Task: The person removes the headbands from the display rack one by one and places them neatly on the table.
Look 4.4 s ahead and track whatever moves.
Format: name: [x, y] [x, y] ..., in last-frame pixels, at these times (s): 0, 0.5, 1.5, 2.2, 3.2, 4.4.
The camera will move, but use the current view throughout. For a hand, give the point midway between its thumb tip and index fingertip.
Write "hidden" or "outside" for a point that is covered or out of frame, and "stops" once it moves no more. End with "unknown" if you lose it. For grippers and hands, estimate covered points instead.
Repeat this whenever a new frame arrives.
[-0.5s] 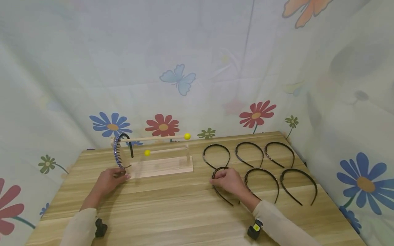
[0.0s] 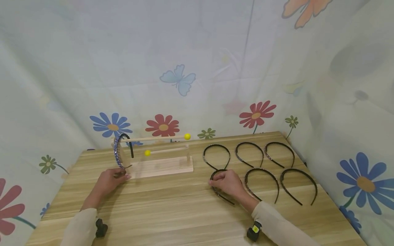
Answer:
right hand: [207, 180] [207, 181] [177, 156] [137, 155] [116, 159] [118, 155]

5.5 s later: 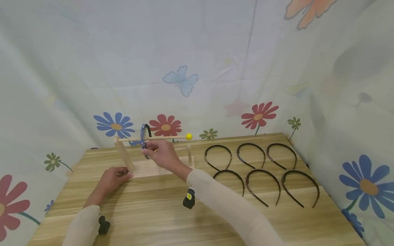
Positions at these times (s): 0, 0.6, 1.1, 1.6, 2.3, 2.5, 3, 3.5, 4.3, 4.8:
blue beaded toothed headband: [145, 139] [155, 137] [163, 133] [174, 130] [186, 128] [188, 128] [193, 137] [192, 149] [191, 171] [191, 183]
right hand: [141, 149] [151, 145] [158, 141] [168, 136] [179, 134] [182, 135] [184, 142] [181, 151] [176, 169] [175, 178]

